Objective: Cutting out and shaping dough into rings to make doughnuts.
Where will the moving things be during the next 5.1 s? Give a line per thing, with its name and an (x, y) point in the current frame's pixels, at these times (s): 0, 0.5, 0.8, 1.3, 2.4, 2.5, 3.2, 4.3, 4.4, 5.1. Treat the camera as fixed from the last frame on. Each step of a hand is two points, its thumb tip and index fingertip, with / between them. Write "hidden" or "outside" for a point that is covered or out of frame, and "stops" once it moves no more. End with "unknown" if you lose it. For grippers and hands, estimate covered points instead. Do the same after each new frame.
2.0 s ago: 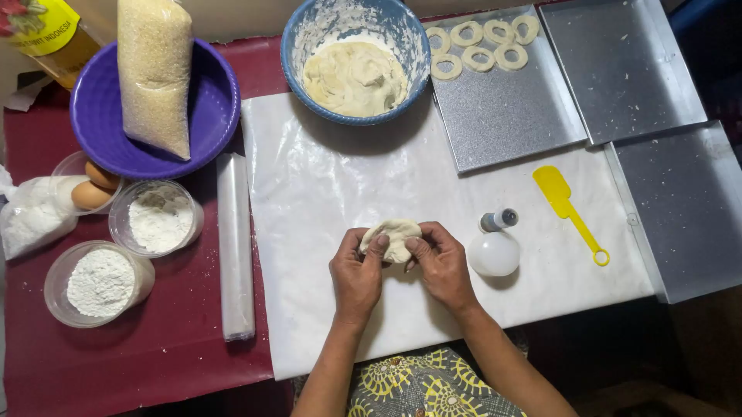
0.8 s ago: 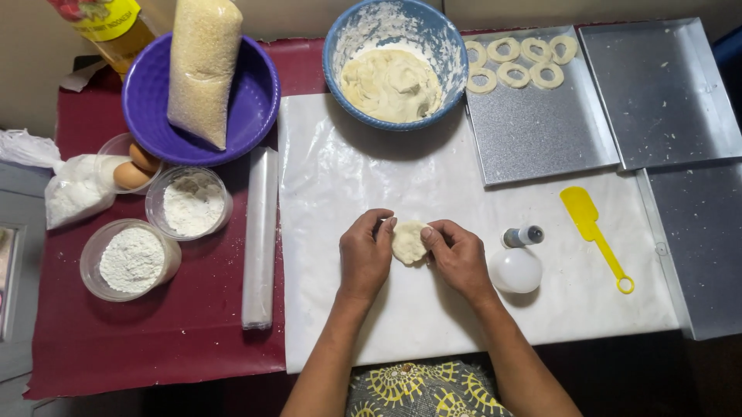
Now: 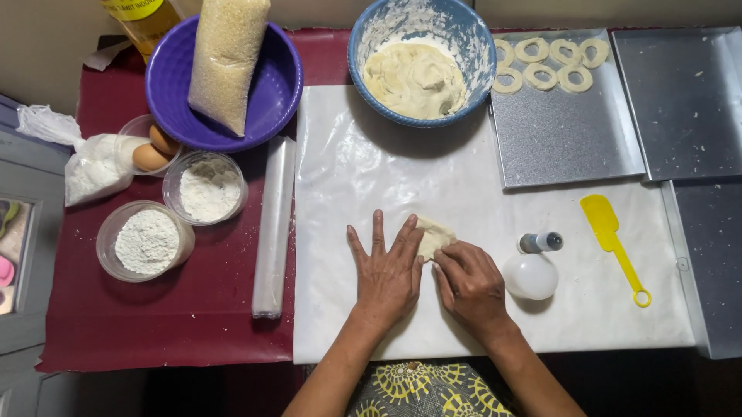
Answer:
plastic-wrapped rolling pin: (274, 227) (271, 223) (261, 237) (378, 247) (405, 221) (405, 224) (407, 259) (415, 232) (415, 238) (425, 259)
left hand: (419, 259)/(420, 231) (293, 241)/(253, 215) (272, 260)/(243, 240) (364, 266)/(363, 231) (393, 196)/(367, 159) (394, 204)/(367, 167) (394, 277)/(375, 236) (405, 256)/(393, 221) (404, 245)/(385, 227) (414, 282)/(391, 238)
right hand: (438, 267)/(437, 254) (453, 270)/(450, 262) (463, 277)/(459, 268) (492, 272)/(491, 262) (425, 191)/(449, 155) (425, 200)/(453, 160) (430, 278)/(462, 231) (436, 188)/(447, 198) (436, 182)/(445, 184) (457, 249)/(487, 209)

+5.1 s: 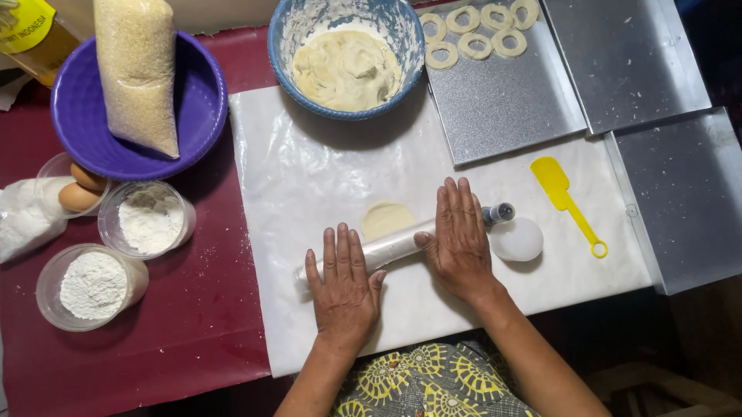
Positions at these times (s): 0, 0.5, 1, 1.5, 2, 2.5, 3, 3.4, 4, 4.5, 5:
plastic-wrapped rolling pin: (386, 249) (385, 269) (382, 236) (382, 202) (382, 219) (384, 242) (385, 277) (382, 247) (386, 208) (386, 214) (384, 247)
left hand: (381, 272)/(350, 233) (372, 308)/(356, 266) (369, 230)/(337, 189) (360, 159)/(332, 130) (363, 196)/(331, 159) (366, 257)/(337, 216) (352, 288)/(348, 253) (336, 250)/(353, 221) (374, 188)/(355, 153) (370, 203)/(354, 163) (358, 273)/(346, 228)
right hand: (417, 233)/(442, 187) (427, 289)/(457, 241) (402, 226)/(426, 179) (396, 166)/(416, 129) (398, 199)/(427, 153) (404, 260)/(434, 208) (426, 304)/(434, 266) (422, 276)/(425, 248) (399, 203)/(428, 164) (397, 219)/(430, 177) (397, 295)/(423, 244)

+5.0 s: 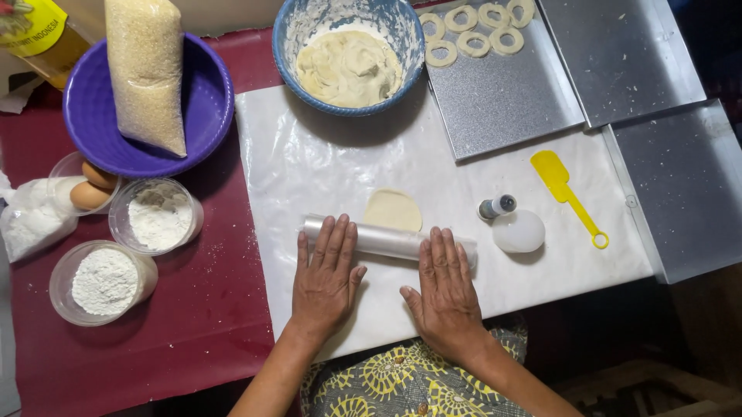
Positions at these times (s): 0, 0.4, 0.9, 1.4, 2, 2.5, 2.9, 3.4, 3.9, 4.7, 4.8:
plastic-wrapped rolling pin: (390, 242) (384, 265) (395, 207) (396, 213) (377, 260) (348, 270) (223, 269) stops
white translucent plastic cup: (518, 232) (518, 232) (518, 232) (518, 232) (518, 232) (518, 232) (518, 232) (480, 248) (396, 216) (386, 213) (385, 212)
left hand: (364, 268)/(352, 224) (351, 268)/(348, 225) (356, 206)/(367, 181) (387, 183)/(378, 148) (353, 282)/(347, 242) (345, 303)/(333, 272) (243, 296)/(206, 289) (247, 275)/(188, 264) (337, 249)/(311, 219) (351, 243)/(331, 210) (355, 244)/(331, 210)
right hand: (403, 289)/(429, 239) (416, 291)/(419, 250) (423, 238)/(428, 203) (409, 208)/(435, 179) (395, 312)/(406, 263) (465, 304)/(461, 285) (515, 251)/(558, 213) (474, 270)/(499, 222) (403, 238)/(400, 188) (403, 237)/(381, 187) (406, 239)/(374, 197)

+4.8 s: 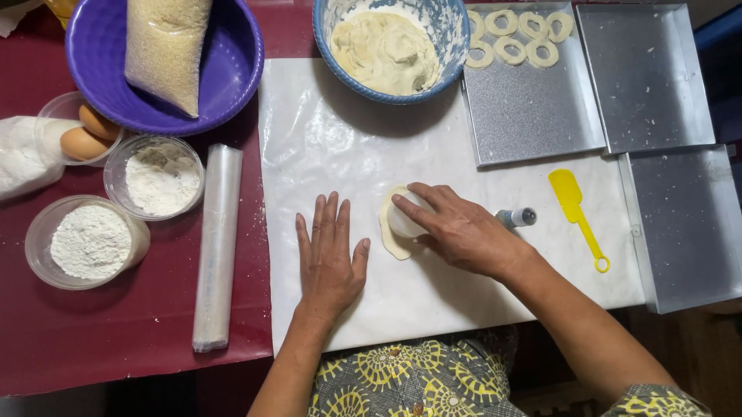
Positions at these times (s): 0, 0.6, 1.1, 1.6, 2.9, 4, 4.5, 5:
white translucent plastic cup: (409, 215) (407, 215) (408, 214) (407, 215) (424, 225) (439, 227) (408, 214) (409, 214)
right hand: (421, 244)/(397, 197) (411, 242)/(402, 195) (399, 234)/(417, 195) (440, 228)/(391, 209) (451, 250)/(402, 207) (438, 255)/(435, 201) (414, 241)/(400, 191) (419, 238)/(400, 191)

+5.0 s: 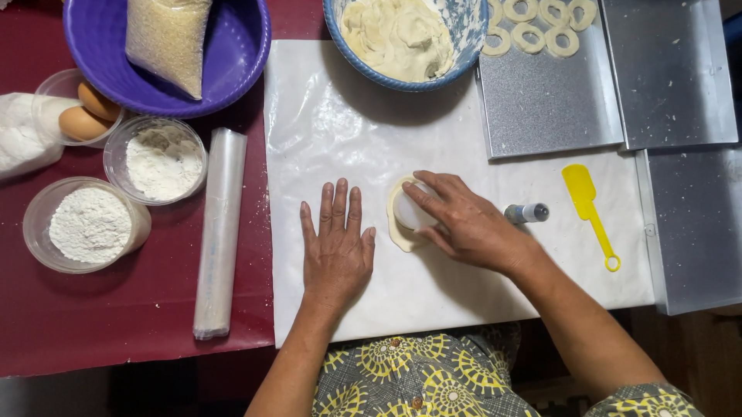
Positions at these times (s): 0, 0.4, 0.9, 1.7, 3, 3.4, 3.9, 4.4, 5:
white translucent plastic cup: (415, 207) (416, 208) (415, 208) (426, 208) (510, 266) stops
small grey bottle-shaped cutter: (526, 213) (526, 213) (526, 213) (526, 213) (467, 203) (423, 204) (420, 206) stops
right hand: (424, 232)/(406, 184) (437, 229)/(394, 200) (407, 229)/(416, 183) (455, 233)/(405, 202) (469, 215)/(471, 181) (433, 212)/(418, 185) (431, 214)/(419, 183) (423, 208)/(434, 200) (432, 212)/(416, 195)

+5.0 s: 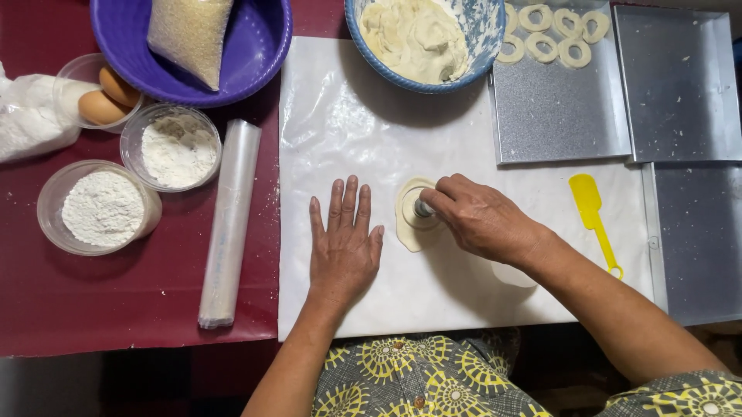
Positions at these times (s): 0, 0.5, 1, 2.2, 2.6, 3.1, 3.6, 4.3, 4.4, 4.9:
small grey bottle-shaped cutter: (428, 206) (426, 208) (425, 208) (563, 225) (573, 230) stops
strip of dough trimming: hidden hidden hidden hidden hidden hidden (429, 248) (408, 242) (404, 237) (386, 239)
left hand: (381, 229)/(365, 186) (381, 228)/(365, 186) (381, 228)/(365, 185) (376, 229)/(368, 192) (407, 201)/(403, 174) (415, 187)/(411, 185) (410, 250)/(417, 242) (400, 276)/(399, 225) (399, 271)/(399, 224) (380, 244)/(377, 237)
right hand: (440, 214)/(425, 196) (449, 216)/(426, 202) (446, 217)/(425, 203) (568, 240)/(554, 222) (506, 213)/(496, 201) (436, 188)/(441, 185) (439, 265)/(442, 259) (411, 260)/(410, 245) (404, 272)/(397, 250) (424, 213)/(428, 210)

